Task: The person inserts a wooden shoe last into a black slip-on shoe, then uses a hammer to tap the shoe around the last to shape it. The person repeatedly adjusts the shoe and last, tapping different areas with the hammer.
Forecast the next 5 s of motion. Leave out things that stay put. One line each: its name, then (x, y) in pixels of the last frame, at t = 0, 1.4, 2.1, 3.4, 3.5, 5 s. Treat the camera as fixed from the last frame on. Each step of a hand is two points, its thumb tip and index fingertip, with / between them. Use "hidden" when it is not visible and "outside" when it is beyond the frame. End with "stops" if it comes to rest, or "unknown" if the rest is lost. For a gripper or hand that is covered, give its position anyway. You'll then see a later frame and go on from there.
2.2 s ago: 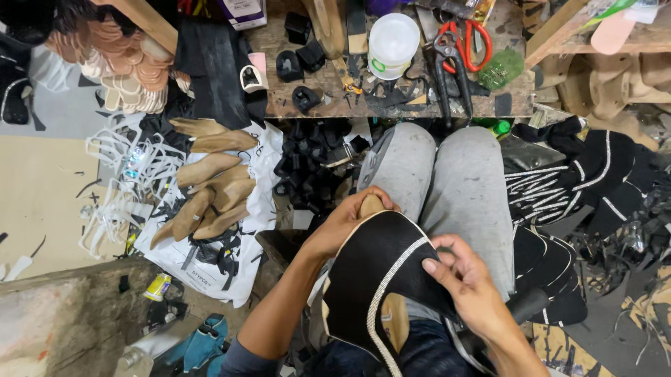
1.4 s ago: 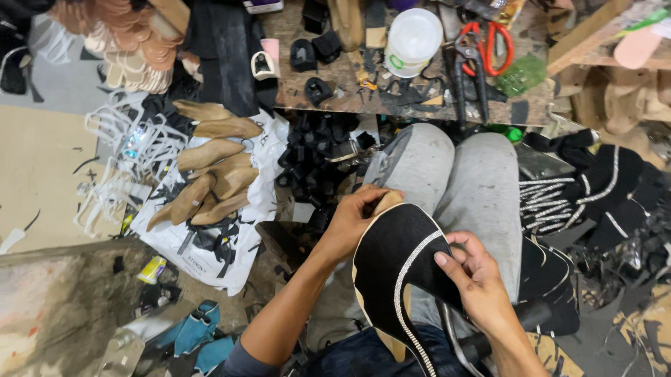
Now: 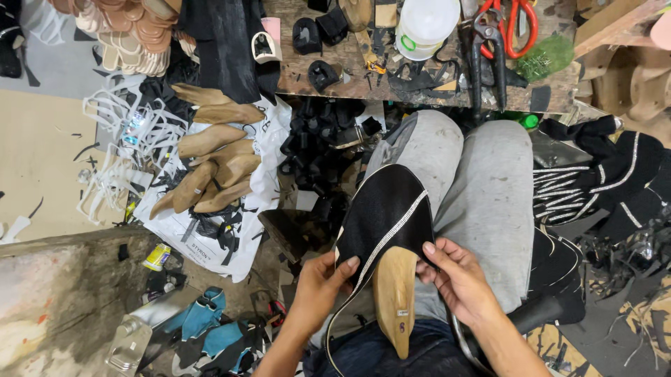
black shoe upper with rhinestone strip: (386, 218) (488, 171) (451, 258) (442, 280) (442, 285) (453, 259)
wooden shoe last: (394, 281) (452, 264) (445, 337) (440, 350) (441, 356) (449, 342)
left hand: (355, 262)/(359, 263) (413, 216)/(423, 186) (401, 287)/(404, 282) (408, 325)/(419, 296) (409, 331)/(420, 304) (407, 293)/(409, 294)
right hand: (430, 249)/(429, 254) (521, 229)/(519, 216) (496, 290)/(493, 296) (498, 330)/(503, 323) (496, 332)/(500, 321) (492, 303)/(493, 306)

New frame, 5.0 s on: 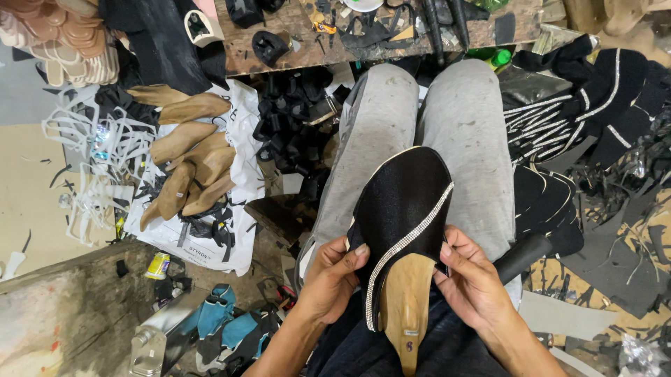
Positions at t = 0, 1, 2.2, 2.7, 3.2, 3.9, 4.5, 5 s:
black shoe upper with rhinestone strip: (404, 209) (374, 260) (415, 309) (447, 316) (662, 367) (618, 362) outside outside
wooden shoe last: (407, 288) (397, 346) outside outside outside outside outside outside
left hand: (363, 250)/(365, 250) (359, 279)/(380, 277) (427, 288)/(429, 283) (470, 308)/(467, 298) outside outside/(542, 372) outside outside/(557, 328)
right hand: (445, 246)/(446, 248) (448, 299)/(453, 292) (534, 352)/(448, 268) (550, 363)/(458, 276) outside outside outside outside

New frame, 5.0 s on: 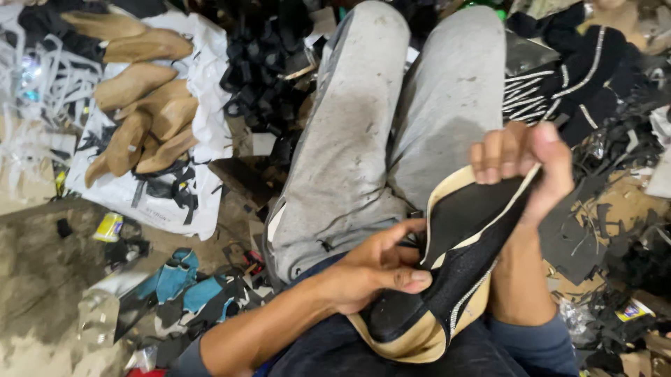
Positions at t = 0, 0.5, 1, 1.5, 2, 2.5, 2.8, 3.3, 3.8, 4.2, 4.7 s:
black shoe upper with rhinestone strip: (469, 262) (506, 241) (463, 228) (443, 158) (449, 209) (445, 224) (384, 194) (484, 205) outside outside outside
wooden shoe last: (435, 304) (485, 272) (480, 315) (440, 263) (437, 304) (439, 326) (427, 275) (503, 314) outside outside (487, 40)
left hand: (423, 276)/(436, 224) (448, 317)/(451, 220) (370, 198)/(421, 191) (366, 178)/(461, 200) (396, 187)/(416, 176) (418, 171)/(420, 177) (362, 149)/(367, 157) (445, 169)/(455, 29) outside outside (532, 13)/outside
right hand: (550, 132)/(528, 180) (555, 106)/(539, 168) (477, 103)/(489, 146) (586, 89)/(550, 68) (481, 154)/(493, 147) (468, 166)/(478, 154) (435, 310)/(476, 191) (505, 184)/(441, 155) outside outside (663, 233)/(597, 198)

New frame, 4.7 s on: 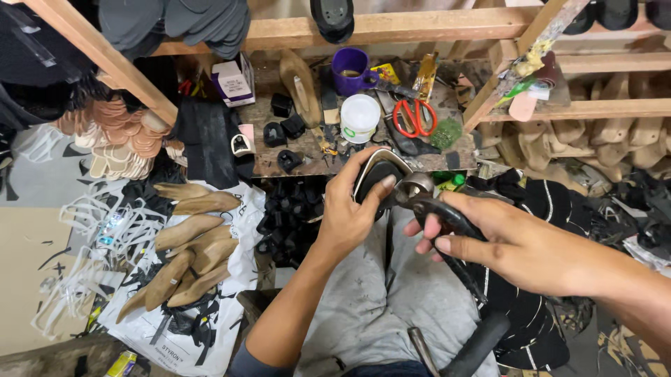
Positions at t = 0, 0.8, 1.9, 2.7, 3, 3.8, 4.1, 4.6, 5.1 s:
black shoe upper with rhinestone strip: (377, 176) (395, 228) (383, 187) (406, 193) (418, 219) (415, 256) (419, 265) (395, 258) (429, 198)
wooden shoe last: (380, 188) hidden (386, 203) (406, 209) (416, 246) (415, 280) (419, 288) (420, 287) (463, 283)
black-handled lasting pliers: (440, 220) (475, 293) (422, 202) (462, 253) (542, 275) (447, 214) (468, 242) outside outside
left hand: (390, 181)/(382, 153) (406, 236)/(407, 205) (388, 194)/(391, 153) (390, 186)/(403, 157) (402, 193)/(402, 143) (419, 245)/(416, 216) (424, 251)/(422, 221) (380, 254)/(392, 219) (375, 252)/(444, 232)
right hand: (438, 242)/(424, 237) (438, 272)/(426, 258) (395, 227)/(412, 211) (419, 261)/(429, 246) (463, 271)/(456, 260) (441, 252)/(449, 254) (447, 264)/(449, 279) (483, 315)/(452, 327) (490, 302)/(451, 288)

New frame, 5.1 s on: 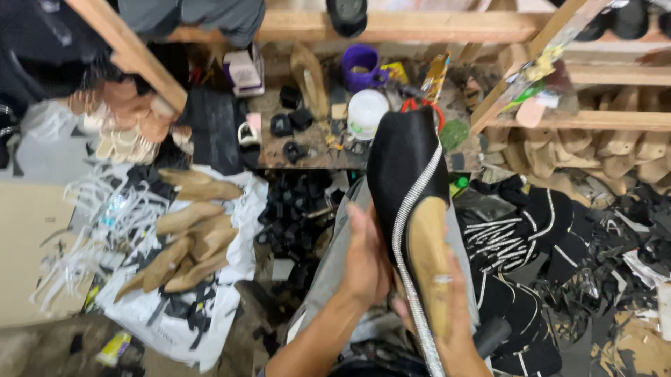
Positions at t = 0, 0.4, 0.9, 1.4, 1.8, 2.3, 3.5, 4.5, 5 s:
black shoe upper with rhinestone strip: (405, 168) (391, 165) (377, 207) (373, 215) (372, 233) (387, 250) (386, 219) (426, 196) (429, 204)
wooden shoe last: (430, 246) (407, 241) (435, 198) (409, 192) (402, 207) (403, 222) (410, 198) (356, 207) (361, 204)
black-handled lasting pliers: (372, 352) (372, 352) (372, 352) (381, 337) outside (385, 348) (391, 267) (448, 269) (458, 236)
left hand: (348, 207)/(413, 195) (346, 204)/(410, 203) (349, 209)/(341, 186) (351, 229)/(354, 204) (351, 247)/(353, 223) (356, 276)/(369, 256) (371, 236)/(367, 211) (433, 208)/(436, 176) (426, 215)/(429, 187)
right hand: (454, 266)/(424, 259) (384, 297)/(425, 248) (482, 235)/(413, 259) (374, 342)/(383, 333) outside (384, 329)/(380, 317) (389, 273)/(402, 271) (438, 255)/(432, 257) (441, 239)/(439, 237)

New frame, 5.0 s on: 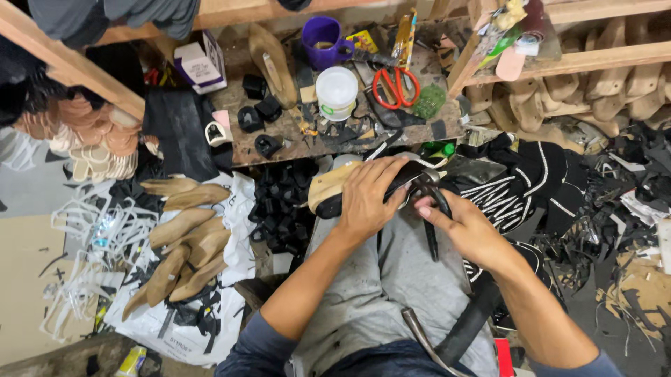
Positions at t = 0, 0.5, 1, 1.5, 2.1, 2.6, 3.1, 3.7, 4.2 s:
black shoe upper with rhinestone strip: (407, 176) (409, 160) (416, 164) (411, 159) (412, 171) (379, 183) (364, 162) (342, 162) (335, 151)
wooden shoe last: (335, 186) (340, 172) (342, 179) (338, 173) (341, 176) (434, 236) (391, 232) (395, 207) (378, 207)
black-handled lasting pliers: (432, 209) (437, 176) (445, 211) (430, 174) (406, 252) (379, 334) stops
left hand: (405, 187)/(404, 157) (412, 170)/(415, 138) (426, 163)/(424, 147) (416, 179)/(424, 142) (416, 188)/(421, 146) (336, 163)/(372, 135) (316, 151)/(384, 139) (352, 183)/(362, 165) (342, 162)/(330, 134)
right hand: (424, 210)/(423, 208) (425, 190)/(431, 187) (431, 204)/(434, 209) (438, 178)/(429, 190) (435, 296)/(427, 293) (421, 296)/(398, 240) (391, 282)/(413, 233) (399, 245)/(376, 230) (377, 283)/(386, 257)

